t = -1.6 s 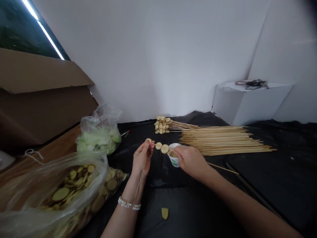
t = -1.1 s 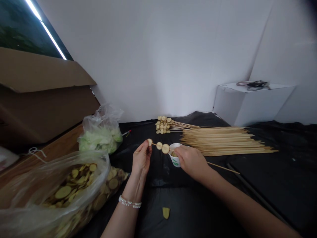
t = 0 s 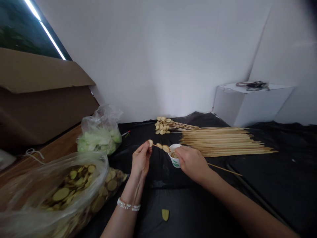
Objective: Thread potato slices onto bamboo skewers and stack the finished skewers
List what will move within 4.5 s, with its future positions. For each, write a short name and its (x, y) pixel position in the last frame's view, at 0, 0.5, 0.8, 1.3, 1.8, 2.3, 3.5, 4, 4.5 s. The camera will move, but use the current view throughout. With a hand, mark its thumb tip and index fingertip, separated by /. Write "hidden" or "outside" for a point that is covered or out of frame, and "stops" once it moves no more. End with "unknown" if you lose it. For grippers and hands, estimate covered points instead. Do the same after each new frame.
bamboo skewer with potato slices: (167, 149) (166, 151) (166, 149) (164, 151) (160, 150) stops
left hand: (150, 142)/(149, 142) (150, 142)/(150, 142) (151, 142)/(150, 142) (147, 140)/(151, 139) (143, 141)/(146, 140) stops

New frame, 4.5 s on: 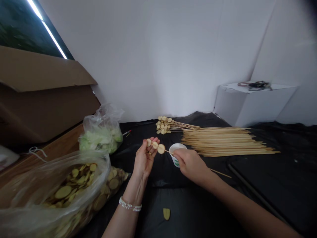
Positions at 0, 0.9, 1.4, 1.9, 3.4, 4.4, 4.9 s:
bamboo skewer with potato slices: (162, 149) (162, 149) (161, 145) (169, 133) (170, 120) stops
small round potato slice: (149, 142) (150, 143) (145, 141) (157, 130) hidden hidden hidden
left hand: (146, 140)/(153, 139) (147, 140)/(153, 138) (161, 144)/(161, 142) (172, 151)/(170, 148) (169, 149)/(173, 149) stops
right hand: (176, 155)/(176, 161) (177, 156)/(175, 160) (179, 152)/(175, 153) (188, 140)/(184, 140) (182, 122)/(180, 123) (199, 143)/(197, 144) (197, 144)/(196, 145)

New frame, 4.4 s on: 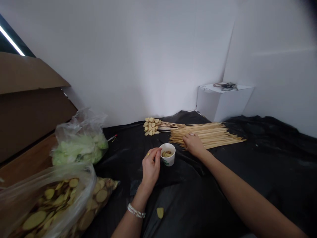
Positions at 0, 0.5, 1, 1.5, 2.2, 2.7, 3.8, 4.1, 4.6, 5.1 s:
long bamboo skewer: hidden hidden hidden (208, 147) (196, 147) (199, 149) (190, 152) (186, 154) (184, 157) (194, 151)
white paper cup: (167, 155) (167, 155) (167, 155) (167, 155) (166, 154) (168, 153) (163, 150) (162, 151) (160, 152) (165, 157)
left hand: (159, 152)/(163, 150) (160, 152)/(164, 150) (159, 152)/(163, 149) (159, 153)/(162, 149) (154, 154)/(156, 144) (153, 153)/(156, 148) (161, 156)/(162, 149) (159, 155)/(160, 153) (157, 155)/(158, 157) (152, 149)/(154, 150)
right hand: (185, 141)/(184, 142) (184, 142)/(183, 143) (179, 141)/(177, 140) (176, 140)/(175, 141) (171, 145)/(170, 147) (173, 145)/(173, 148) (167, 152)/(165, 148) (164, 157)/(161, 151) (162, 160)/(159, 154) (169, 147)/(168, 149)

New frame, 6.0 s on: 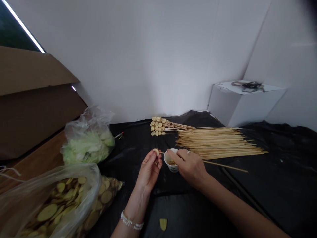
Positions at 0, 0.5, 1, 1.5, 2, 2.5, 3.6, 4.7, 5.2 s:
long bamboo skewer: (205, 161) (207, 164) (207, 164) (209, 165) (210, 169) (206, 166) (211, 164) (208, 165) (209, 166)
right hand: (177, 157)/(169, 151) (175, 159)/(168, 153) (177, 158)/(169, 153) (176, 159)/(170, 153) (175, 159)/(170, 154) (176, 159)/(171, 154) (177, 158)/(176, 164) stops

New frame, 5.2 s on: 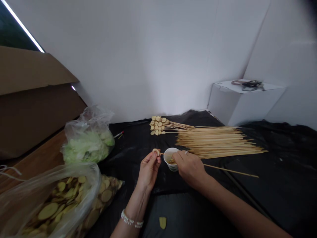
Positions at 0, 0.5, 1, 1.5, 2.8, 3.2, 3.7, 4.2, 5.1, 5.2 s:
left hand: (158, 153)/(159, 151) (152, 151)/(153, 149) (155, 152)/(156, 150) stops

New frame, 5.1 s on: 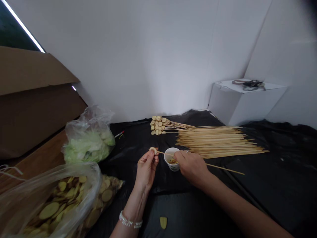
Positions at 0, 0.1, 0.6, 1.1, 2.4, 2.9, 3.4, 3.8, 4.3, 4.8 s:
long bamboo skewer: (207, 164) (207, 164) (205, 164) (206, 168) (195, 154) (177, 151) (171, 163) stops
round potato slice: (153, 151) (154, 151) (151, 151) (148, 151) (171, 141) (165, 147) (157, 161) (158, 159) stops
white paper cup: (172, 160) (172, 160) (172, 160) (172, 160) (172, 160) (171, 160) (169, 166) (169, 169) stops
left hand: (155, 152)/(156, 150) (156, 152)/(157, 150) (149, 149)/(152, 146) (148, 150)/(151, 148) (163, 154)/(165, 153) (166, 158)/(168, 155) (168, 163)/(171, 160) (168, 166)/(171, 162) (165, 167)/(170, 163) (164, 167)/(168, 164)
right hand: (178, 157)/(178, 160) (178, 157)/(178, 160) (177, 159)/(176, 161) (177, 160)/(176, 164) (181, 149)/(181, 152) (177, 154)/(173, 153) (172, 162)/(167, 160) stops

